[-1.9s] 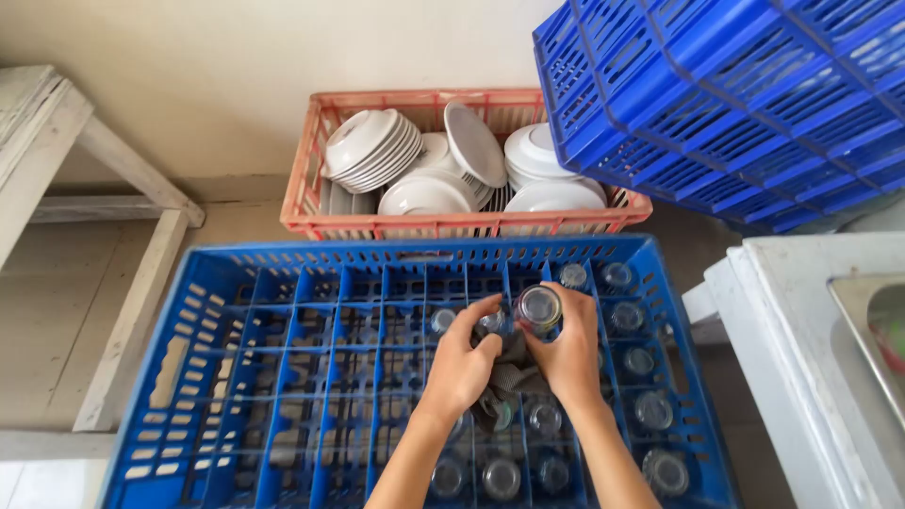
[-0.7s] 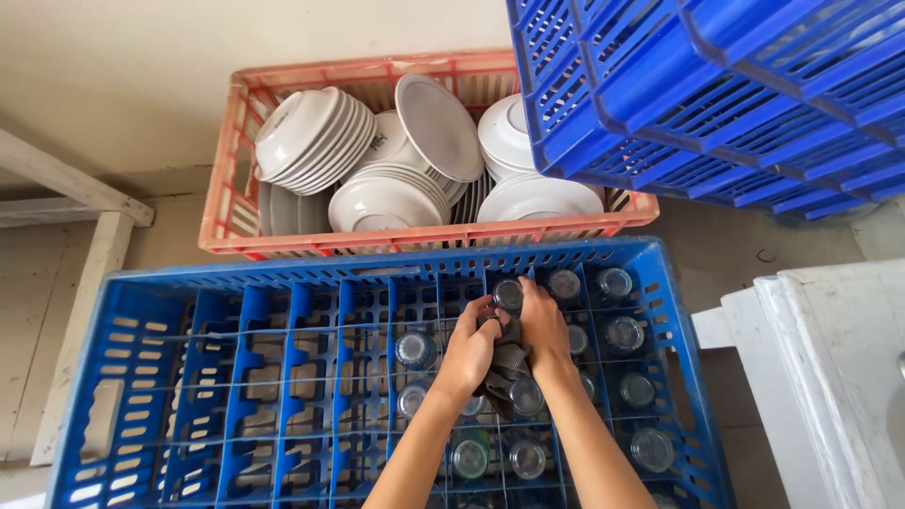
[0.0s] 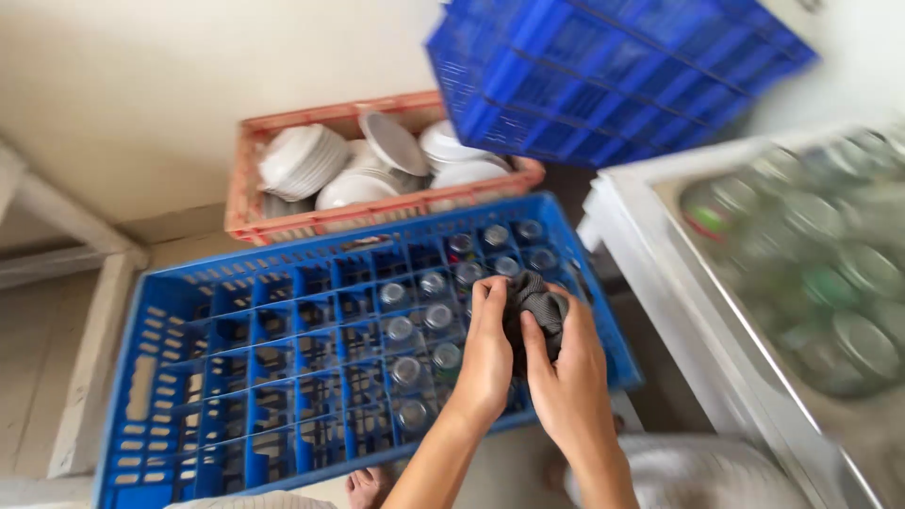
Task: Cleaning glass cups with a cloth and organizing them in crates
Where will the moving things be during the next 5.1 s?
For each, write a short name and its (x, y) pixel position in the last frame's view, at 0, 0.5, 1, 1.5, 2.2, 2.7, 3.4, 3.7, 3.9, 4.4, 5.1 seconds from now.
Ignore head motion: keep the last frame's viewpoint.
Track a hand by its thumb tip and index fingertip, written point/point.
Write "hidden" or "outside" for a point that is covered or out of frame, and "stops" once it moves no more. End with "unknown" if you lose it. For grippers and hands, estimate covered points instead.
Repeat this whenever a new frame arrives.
dark gray cloth: (532, 311) outside outside outside outside outside (811, 358) (510, 342) (463, 336) (430, 319) (443, 371)
clear glass cup with ribbed base: hidden hidden outside outside outside outside (702, 297) (447, 329) (414, 338) (412, 312) (436, 327)
left hand: (497, 284)/(512, 300) outside outside outside outside outside (708, 270)/(718, 234) (431, 300)/(459, 291) (397, 314)/(432, 306) (392, 294)/(442, 305) (411, 309)/(464, 327)
right hand: (530, 317)/(542, 289) outside outside outside outside outside (888, 280)/(887, 277) (505, 312)/(515, 269) (463, 303)/(467, 274) (442, 378)/(407, 350) (471, 404)/(424, 361)

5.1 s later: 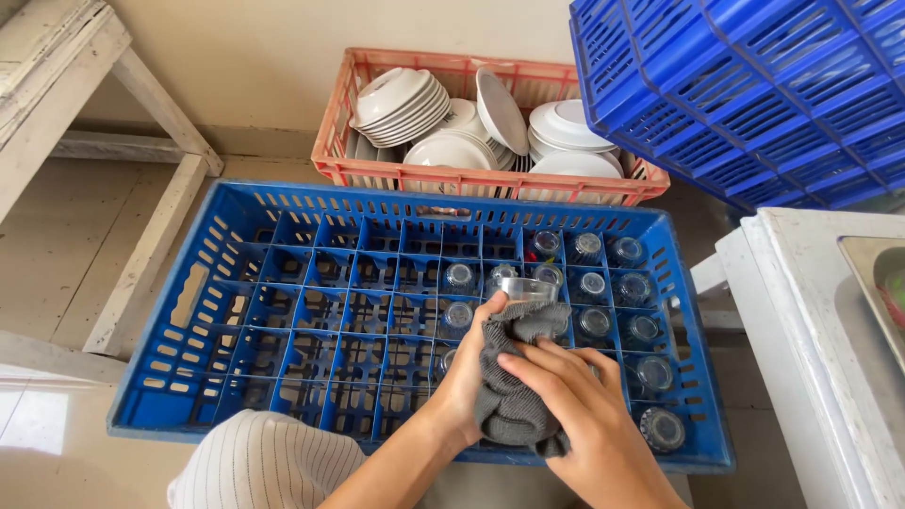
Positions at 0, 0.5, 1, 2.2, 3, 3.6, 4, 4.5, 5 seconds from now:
dark gray cloth: (520, 375) (546, 334) (540, 358) (576, 346) (567, 349) (559, 391) (543, 379) (570, 373) (557, 386)
clear glass cup with ribbed base: (523, 322) (519, 334) (513, 337) (530, 340) (523, 348) (510, 346) (512, 339) (522, 356) (522, 348)
left hand: (500, 294)/(555, 333) (504, 300)/(544, 318) (502, 301)/(536, 327) (514, 298)/(560, 316) (518, 302)/(519, 317) (514, 291)/(536, 321) (484, 277)/(535, 313) (525, 295)/(515, 319) (520, 291)/(543, 312)
right hand: (540, 420)/(506, 359) (546, 389)/(532, 318) (553, 423)/(523, 353) (541, 372)/(570, 300) (573, 387)/(542, 326) (545, 405)/(528, 361) (552, 431)/(516, 350) (573, 392)/(559, 323) (556, 405)/(540, 328)

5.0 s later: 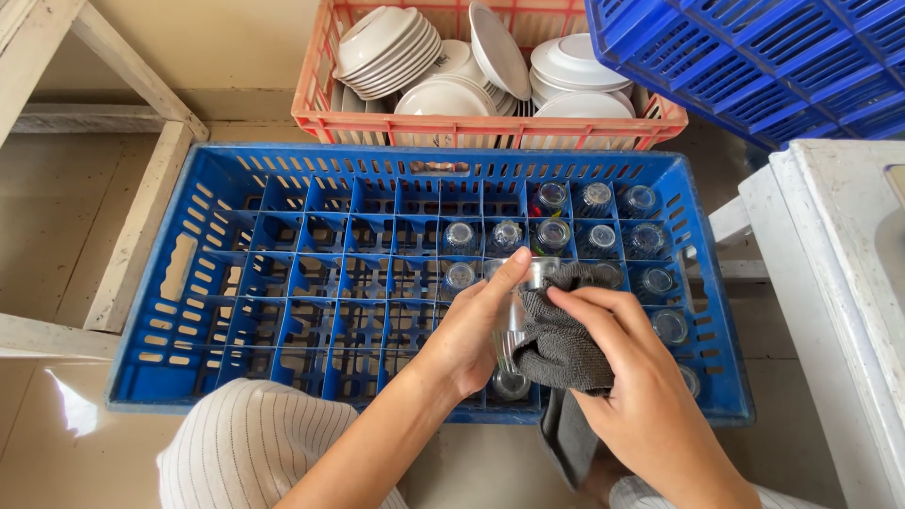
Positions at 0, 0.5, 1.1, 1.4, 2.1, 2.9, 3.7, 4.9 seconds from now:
dark gray cloth: (568, 353) (560, 353) (578, 367) (530, 376) (597, 354) (589, 372) (617, 356) (588, 366)
clear glass cup with ribbed base: (530, 314) (518, 323) (529, 323) (518, 306) (522, 341) (532, 370) (545, 361) (526, 358)
left hand: (527, 251)/(553, 274) (524, 250)/(549, 290) (503, 250)/(560, 286) (510, 250)/(535, 286) (480, 245)/(556, 305) (511, 262)/(578, 290) (502, 256)/(580, 333) (515, 265)/(561, 344)
right hand: (568, 374)/(549, 292) (601, 399)/(535, 317) (590, 376)/(562, 303) (558, 395)/(506, 349) (596, 351)/(560, 284) (595, 371)/(537, 309) (651, 295)/(665, 268) (538, 366)/(554, 363)

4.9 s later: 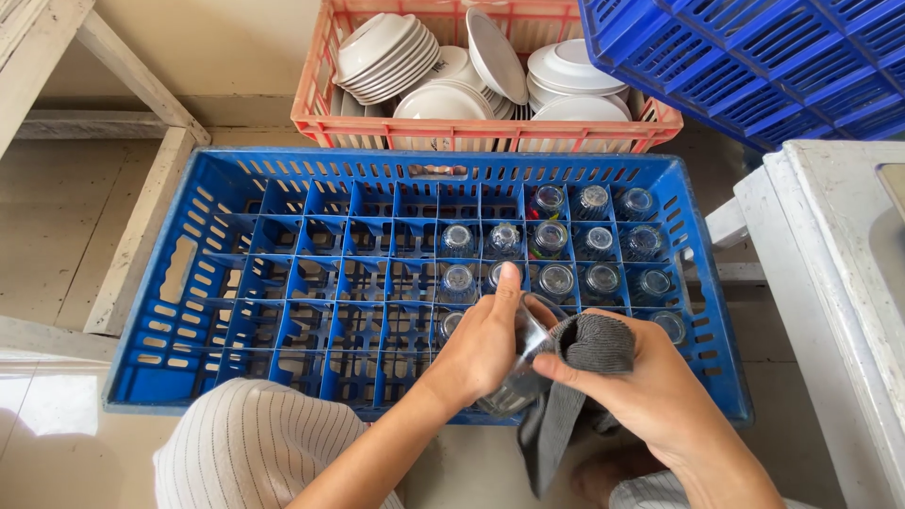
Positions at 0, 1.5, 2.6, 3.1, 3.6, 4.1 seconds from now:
dark gray cloth: (583, 361) (492, 407) (568, 355) (579, 364) (571, 350) (567, 365)
clear glass cup with ribbed base: (520, 353) (497, 297) (507, 297) (513, 305) (509, 313) (515, 322)
left hand: (508, 261)/(556, 340) (452, 249)/(522, 276) (484, 234)/(550, 274) (493, 238)/(547, 279) (492, 237)/(532, 291) (501, 240)/(562, 284)
right hand: (532, 361)/(549, 358) (484, 440)/(466, 367) (554, 365)/(531, 309) (561, 364)/(541, 316) (551, 352)/(533, 292) (552, 364)/(538, 304)

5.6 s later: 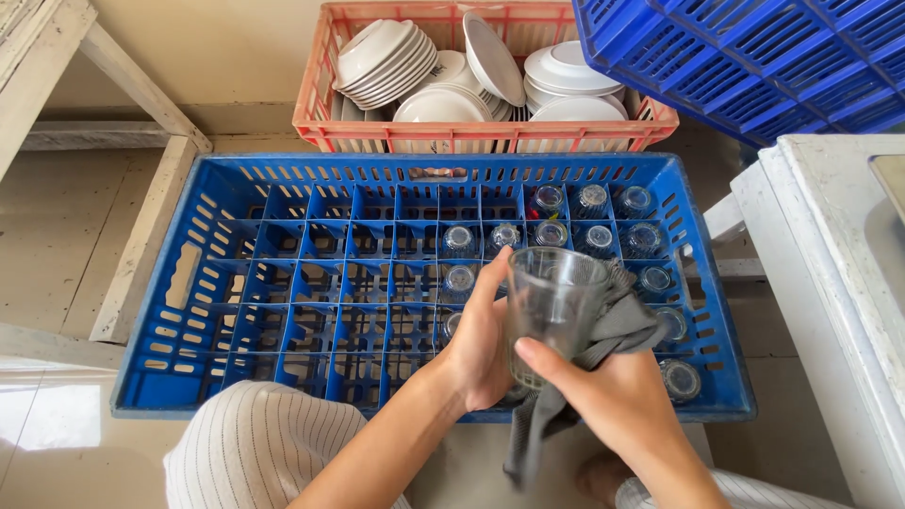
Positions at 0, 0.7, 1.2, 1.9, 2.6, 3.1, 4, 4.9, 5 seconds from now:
dark gray cloth: (601, 339) (546, 338) (549, 325) (522, 324) (556, 289) (527, 283) (522, 275) (568, 286) (594, 280)
clear glass cup with ribbed base: (549, 311) (525, 303) (539, 300) (507, 302) (490, 278) (490, 284) (469, 266) (480, 264) (481, 268)
left hand: (502, 250)/(584, 302) (476, 267)/(498, 287) (493, 250)/(559, 257) (462, 242)/(528, 264) (466, 222)/(529, 230) (492, 236)/(528, 246) (442, 227)/(495, 249) (449, 223)/(486, 231) (445, 226)/(485, 234)
right hand: (524, 344)/(543, 304) (498, 345)/(525, 295) (505, 331)/(540, 280) (488, 355)/(548, 263) (569, 333)/(567, 297) (527, 338)/(526, 297) (522, 347)/(506, 307) (590, 307)/(593, 292) (643, 293)/(648, 282)

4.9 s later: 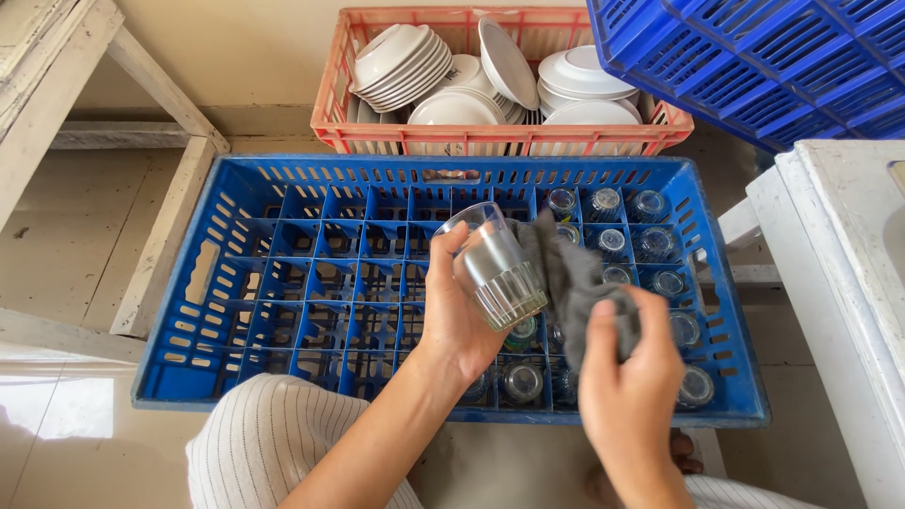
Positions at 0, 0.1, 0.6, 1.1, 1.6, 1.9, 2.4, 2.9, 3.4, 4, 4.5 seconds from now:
dark gray cloth: (583, 290) (609, 284) (629, 296) (543, 315) (507, 309) (523, 316) (574, 339) (655, 308) (571, 288) (589, 307) (588, 314)
clear glass cup with ribbed base: (495, 266) (496, 270) (473, 271) (470, 275) (461, 271) (469, 276) (486, 281) (537, 279) (557, 323) (557, 343) (560, 354)
left hand: (466, 225)/(501, 234) (461, 228)/(500, 237) (420, 233)/(489, 238) (421, 235)/(490, 244) (410, 238)/(479, 242) (422, 238)/(490, 249) (439, 236)/(493, 248) (570, 319)/(532, 237) (550, 352)/(567, 292) (544, 335)/(586, 324) (558, 355)/(587, 328)
right hand: (604, 311)/(608, 296) (658, 298)/(663, 287) (663, 336)/(670, 292) (561, 345)/(572, 289) (521, 360)/(515, 303) (537, 354)/(530, 300) (642, 296)/(625, 260) (680, 309)/(690, 275) (542, 374)/(523, 356) (519, 382)/(545, 394) (517, 393)/(546, 377)

